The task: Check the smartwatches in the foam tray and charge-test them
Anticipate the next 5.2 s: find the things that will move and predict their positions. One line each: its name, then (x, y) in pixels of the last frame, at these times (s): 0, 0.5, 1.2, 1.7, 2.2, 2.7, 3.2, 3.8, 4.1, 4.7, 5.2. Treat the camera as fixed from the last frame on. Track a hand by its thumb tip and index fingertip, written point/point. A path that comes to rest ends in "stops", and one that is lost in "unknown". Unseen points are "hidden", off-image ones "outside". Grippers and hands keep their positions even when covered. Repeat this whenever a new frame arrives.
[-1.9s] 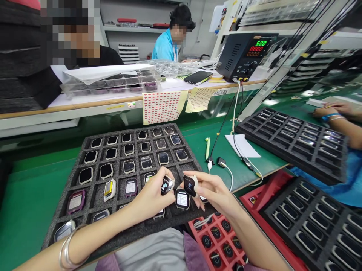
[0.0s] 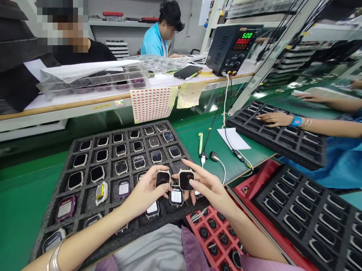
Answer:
silver smartwatch: (163, 179) (159, 184) (158, 184) (157, 183) (157, 184) (156, 182) (164, 179) (165, 181) (164, 180) (164, 180) (164, 175)
silver smartwatch: (186, 180) (185, 187) (187, 186) (188, 185) (186, 184) (187, 183) (187, 178) (188, 182) (187, 180) (183, 165) (194, 181)
left hand: (170, 184)/(169, 170) (167, 188)/(169, 176) (163, 187)/(167, 176) (164, 185)/(168, 172) (164, 188)/(168, 175) (163, 187)/(167, 173) (163, 184)/(168, 166) (166, 185)/(170, 168) (167, 182)/(170, 167) (172, 177)/(171, 169) (172, 182)/(168, 163)
right hand: (189, 180)/(182, 160) (190, 193)/(179, 175) (191, 191)/(181, 174) (192, 190)/(183, 173) (190, 188)/(181, 172) (191, 187)/(181, 171) (190, 180)/(180, 163) (188, 180)/(180, 162) (186, 195)/(181, 161) (183, 174)/(177, 155) (190, 159)/(186, 149)

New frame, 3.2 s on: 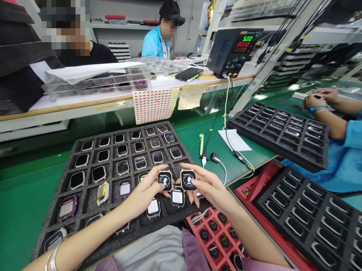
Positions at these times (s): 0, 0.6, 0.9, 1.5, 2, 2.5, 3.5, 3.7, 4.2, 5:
silver smartwatch: (165, 180) (166, 182) (165, 180) (165, 180) (165, 175) (171, 189) stops
silver smartwatch: (188, 179) (189, 183) (188, 181) (184, 166) (194, 183) stops
silver smartwatch: (77, 180) (77, 180) (77, 180) (77, 180) (77, 180) (77, 180) (77, 180) (57, 204) (83, 153) (100, 168)
silver smartwatch: (176, 152) (176, 152) (176, 152) (176, 152) (176, 152) (176, 152) (174, 165) (176, 163) (129, 144) (125, 155)
left hand: (165, 185)/(169, 167) (167, 185)/(171, 168) (168, 183)/(171, 168) (173, 178)/(172, 169) (173, 183)/(169, 163) (122, 173)/(108, 156) (71, 195)/(71, 197) (78, 193)/(77, 193) (97, 144)/(107, 139) (119, 169)/(116, 150)
right hand: (191, 180)/(181, 163) (189, 180)/(181, 163) (187, 196)/(182, 162) (184, 175)/(178, 156) (191, 160)/(187, 150) (190, 156)/(184, 149) (174, 165)/(183, 164) (175, 163)/(180, 155) (134, 142)/(129, 135) (133, 157)/(124, 146)

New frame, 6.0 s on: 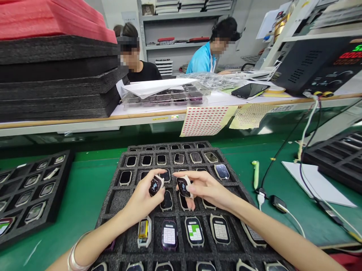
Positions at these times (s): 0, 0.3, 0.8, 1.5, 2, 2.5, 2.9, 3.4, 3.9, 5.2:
silver smartwatch: (156, 185) (156, 185) (156, 185) (153, 183) (161, 182) (161, 182) (160, 183) (159, 184) (147, 184) hidden
left hand: (162, 187)/(166, 172) (162, 189)/(166, 174) (161, 188)/(165, 174) (161, 184)/(161, 167) (161, 184)/(165, 172) (161, 185)/(167, 172) (164, 183)/(166, 171) (164, 181)/(166, 172) (153, 194)/(154, 172) (141, 206)/(139, 197)
right hand: (188, 188)/(173, 171) (185, 189)/(171, 173) (185, 190)/(172, 175) (186, 188)/(172, 173) (185, 184)/(175, 165) (183, 183)/(175, 167) (187, 184)/(177, 165) (188, 179)/(178, 163) (187, 184)/(178, 163) (185, 179)/(176, 162)

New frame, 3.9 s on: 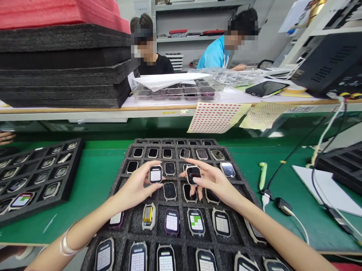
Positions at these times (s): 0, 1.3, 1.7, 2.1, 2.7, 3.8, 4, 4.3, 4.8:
silver smartwatch: (156, 174) hidden hidden (127, 187) stops
silver smartwatch: hidden (146, 188) (158, 178) (167, 167) (165, 175) stops
left hand: (160, 184)/(161, 164) (147, 194)/(146, 186) (161, 189)/(162, 172) (167, 180)/(174, 157) (169, 178)/(172, 168) (170, 179)/(174, 162) stops
right hand: (194, 177)/(186, 157) (193, 172)/(183, 156) (194, 177)/(183, 161) (198, 173)/(185, 157) (191, 180)/(179, 165) (191, 183)/(181, 168) stops

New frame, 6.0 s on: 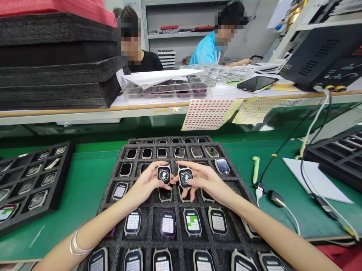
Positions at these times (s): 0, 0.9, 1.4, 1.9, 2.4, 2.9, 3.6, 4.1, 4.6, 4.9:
silver smartwatch: (186, 178) (213, 188) (233, 188) (237, 190) stops
silver smartwatch: (163, 175) (163, 175) (163, 178) (151, 178) (160, 176) (159, 184) (158, 186) stops
silver smartwatch: (207, 195) (207, 195) (207, 195) (209, 191) (189, 177) (184, 187) (182, 189) stops
left hand: (165, 182)/(168, 163) (168, 177)/(167, 165) (169, 173)/(168, 168) (162, 186)/(158, 167) (170, 178)/(164, 166) (169, 187)/(168, 172) (165, 192)/(168, 180) (165, 190)/(168, 177) (164, 189)/(166, 178) (163, 188)/(165, 176)
right hand: (187, 180)/(176, 161) (212, 198)/(203, 175) (227, 194)/(216, 182) (203, 188)/(202, 189) (192, 174)/(182, 154) (189, 186)/(174, 169) (185, 191)/(172, 173) stops

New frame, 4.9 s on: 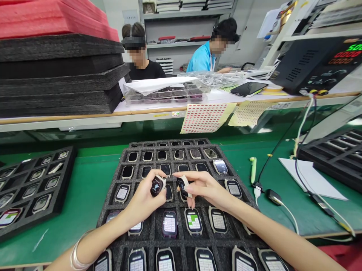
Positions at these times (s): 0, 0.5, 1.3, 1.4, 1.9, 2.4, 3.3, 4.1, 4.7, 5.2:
silver smartwatch: (183, 187) (183, 182) (184, 184) (184, 184) (210, 190) hidden hidden hidden hidden hidden
silver smartwatch: (186, 194) (186, 194) (186, 194) (186, 194) (186, 194) (185, 192) (175, 180) (177, 185) stops
left hand: (164, 188)/(166, 176) (166, 185)/(167, 169) (165, 187)/(167, 168) (164, 186)/(167, 167) (169, 181)/(170, 170) (168, 181)/(169, 169) (165, 183)/(162, 168) (162, 195)/(168, 181) (161, 191)/(165, 178) (160, 189)/(164, 176)
right hand: (184, 189)/(172, 173) (184, 185)/(175, 170) (183, 193)/(175, 167) (183, 199)/(175, 169) (215, 198)/(201, 179) (184, 193)/(182, 187) (178, 181)/(168, 167) (181, 185)/(169, 174) (180, 188)/(168, 175) (179, 190)/(167, 175)

